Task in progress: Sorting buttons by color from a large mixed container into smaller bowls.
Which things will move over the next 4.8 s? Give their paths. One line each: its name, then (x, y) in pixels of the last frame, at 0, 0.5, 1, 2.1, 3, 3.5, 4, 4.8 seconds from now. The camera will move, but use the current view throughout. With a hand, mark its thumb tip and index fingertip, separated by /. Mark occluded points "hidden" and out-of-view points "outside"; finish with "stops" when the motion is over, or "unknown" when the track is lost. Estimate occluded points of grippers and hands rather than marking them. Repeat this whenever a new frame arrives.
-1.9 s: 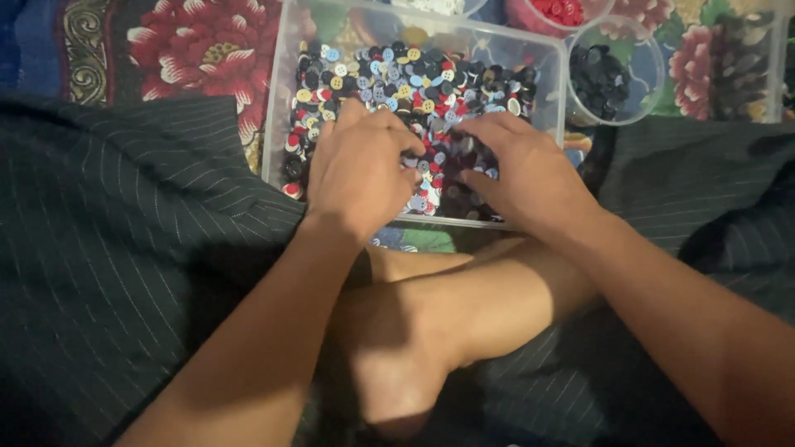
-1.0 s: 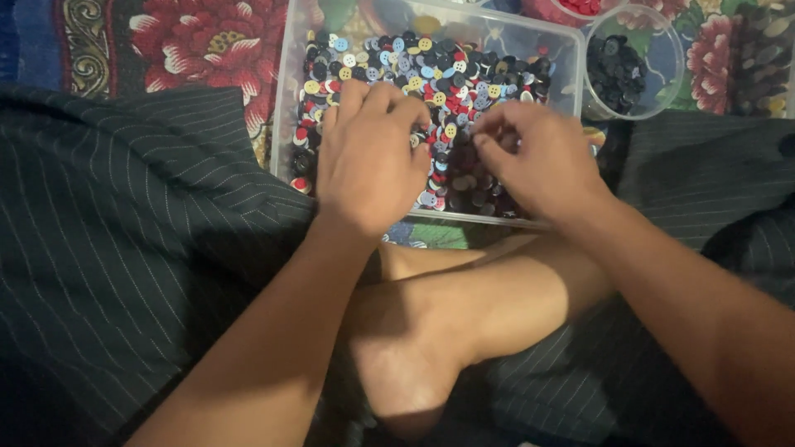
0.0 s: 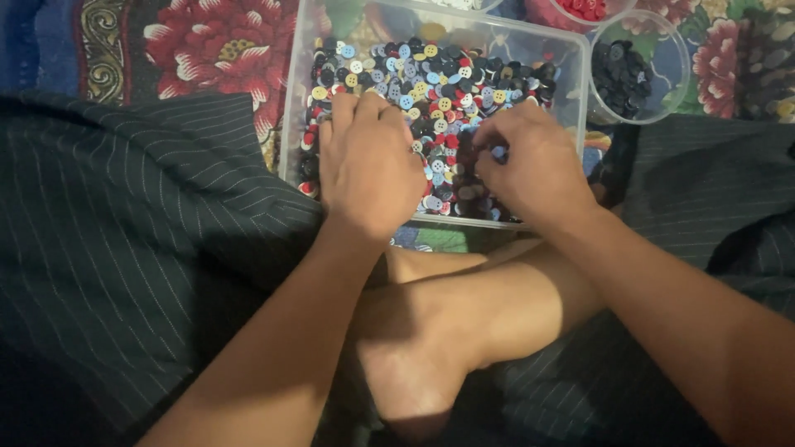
left hand: (407, 155)/(406, 154) (433, 159)/(424, 168) (430, 158)/(426, 167) (416, 151)/(416, 133) (416, 136)/(422, 134) (425, 144)/(431, 143) (422, 145)/(431, 141) (423, 138)/(427, 107)
right hand: (483, 160)/(475, 146) (467, 162)/(465, 151) (471, 153)/(466, 141) (453, 161)/(457, 155) (468, 154)/(466, 144) (507, 115)/(496, 124) (498, 132)/(472, 132) (443, 143)/(462, 133)

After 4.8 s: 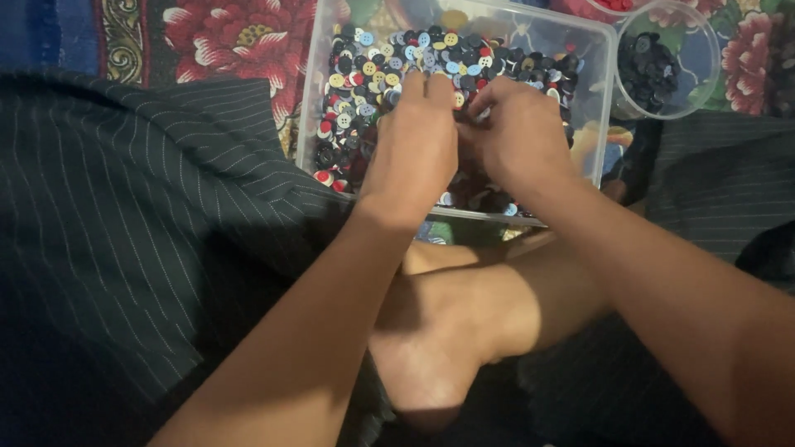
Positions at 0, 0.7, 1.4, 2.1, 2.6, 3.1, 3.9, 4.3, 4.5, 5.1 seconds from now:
bunch of red buttons: hidden hidden hidden (492, 99) (493, 113) (513, 123) hidden hidden hidden hidden
left hand: (439, 129)/(443, 98) (451, 120)/(442, 100) (444, 95)/(431, 88) (409, 97)/(411, 69) (439, 102)/(430, 88) (438, 93)/(432, 93) (414, 47)/(406, 92) (412, 51)/(402, 91) (421, 84)/(415, 97) (431, 126)/(421, 126)
right hand: (458, 135)/(479, 124) (500, 113)/(499, 119) (502, 113)/(508, 117) (471, 116)/(479, 104) (488, 134)/(492, 130) (532, 112)/(525, 112) (445, 128)/(453, 122) (446, 134)/(458, 130) (489, 127)/(490, 124) (476, 128)/(460, 134)

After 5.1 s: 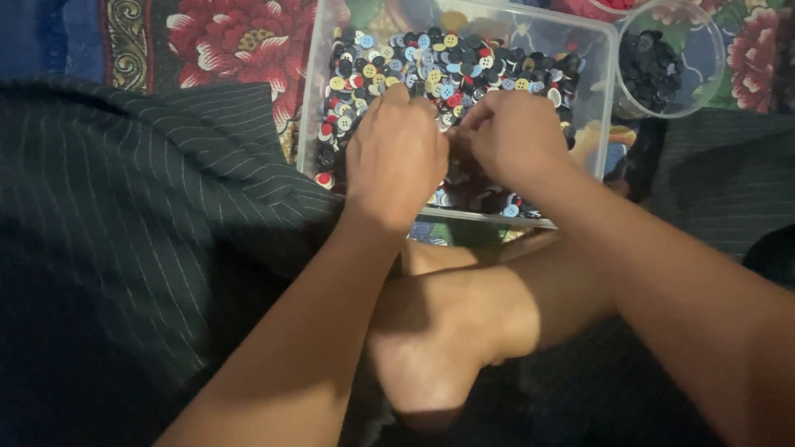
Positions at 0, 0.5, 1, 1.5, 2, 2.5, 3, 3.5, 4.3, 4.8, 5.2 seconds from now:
left hand: (432, 128)/(422, 128) (396, 76)/(401, 114) (412, 73)/(423, 102) (450, 116)/(440, 115) (456, 99)/(438, 86) (439, 94)/(443, 81) (462, 111)/(453, 97) (458, 109)/(450, 98) (455, 99)/(447, 91) (448, 97)/(457, 93) (449, 95)/(454, 92)
right hand: (478, 129)/(462, 136) (458, 136)/(473, 142) (448, 139)/(462, 138) (505, 110)/(491, 123) (476, 130)/(479, 133) (470, 126)/(473, 129) (503, 135)/(503, 131) (492, 112)/(508, 118) (514, 111)/(520, 108) (496, 92)/(509, 111) (493, 115)/(502, 120)

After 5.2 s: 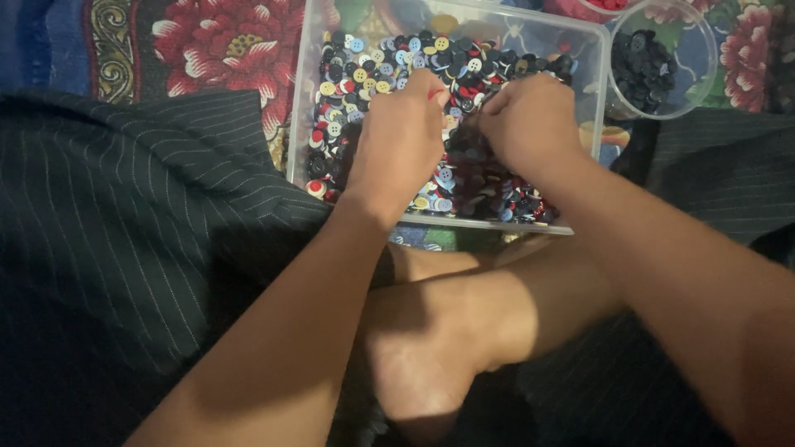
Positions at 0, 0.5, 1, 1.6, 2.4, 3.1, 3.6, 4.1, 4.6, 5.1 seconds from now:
bunch of red buttons: (514, 128) (513, 127) (514, 125) (514, 122) hidden hidden (494, 148) (515, 149) (530, 148) (552, 134)
left hand: (436, 103)/(441, 101) (442, 91)/(431, 112) (436, 86)/(435, 97) (429, 95)/(441, 95) (464, 126)/(463, 144) (439, 155)/(443, 157) (438, 150)/(431, 153) (444, 103)/(433, 151) (455, 113)/(445, 135) (452, 133)/(452, 133)
right hand: (483, 120)/(493, 125) (514, 98)/(502, 105) (474, 103)/(485, 102) (513, 98)/(505, 101) (490, 137)/(482, 126) (470, 175)/(477, 158) (474, 163)/(480, 156) (504, 133)/(500, 136) (524, 131)/(524, 117) (542, 97)/(543, 121)

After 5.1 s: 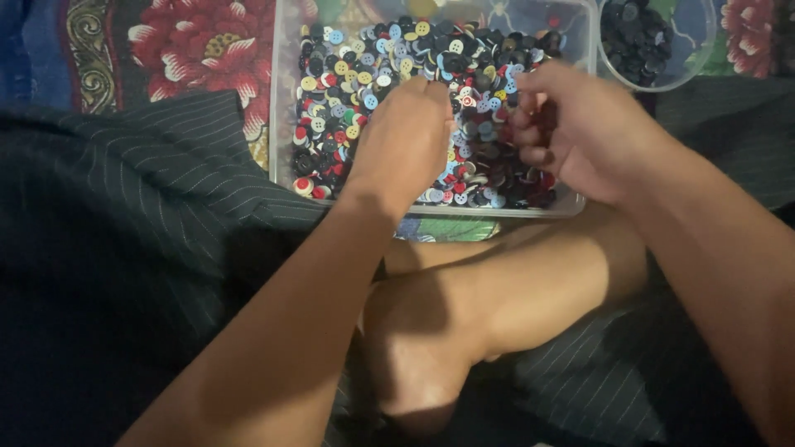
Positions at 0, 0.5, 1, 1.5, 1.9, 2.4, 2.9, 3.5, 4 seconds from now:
bunch of red buttons: (543, 118) (536, 118) (529, 118) (548, 98) (533, 107) (518, 116) (507, 123) (515, 105) hidden
left hand: (441, 121)/(441, 121) (444, 111)/(428, 140) (434, 128)/(451, 131) (454, 131)/(432, 110) (446, 137)/(440, 129) (451, 142)/(445, 136) (423, 140)/(426, 131) (429, 147)/(427, 131) (449, 127)/(450, 125)
right hand: (531, 79)/(533, 104) (486, 115)/(498, 120) (521, 88)/(509, 101) (554, 51)/(544, 73) (491, 103)/(502, 135) (474, 148)/(479, 130) (493, 140)/(490, 122) (484, 122)/(493, 118) (477, 119)/(471, 123)

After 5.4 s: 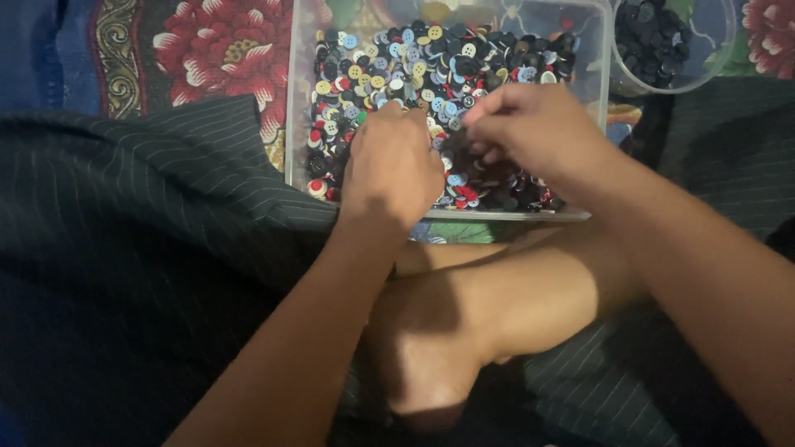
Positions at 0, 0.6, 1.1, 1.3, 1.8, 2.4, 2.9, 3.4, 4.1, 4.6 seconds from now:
bunch of red buttons: hidden (499, 124) (504, 131) (506, 134) (512, 142) hidden hidden hidden (519, 159) (522, 157)
left hand: (424, 154)/(420, 140) (422, 137)/(419, 147) (419, 115)/(409, 130) (426, 118)/(414, 148) (409, 121)/(425, 110) (429, 166)/(431, 155) (428, 173)/(420, 170) (441, 127)/(433, 161) (453, 151)/(439, 169) (445, 157)/(438, 168)
right hand: (477, 130)/(470, 128) (465, 138)/(467, 137) (447, 158)/(459, 155) (461, 132)/(479, 146) (494, 127)/(477, 117) (508, 70)/(532, 132) (471, 176)/(499, 184) (479, 158)/(474, 169) (490, 123)/(495, 156) (492, 109)/(504, 145)

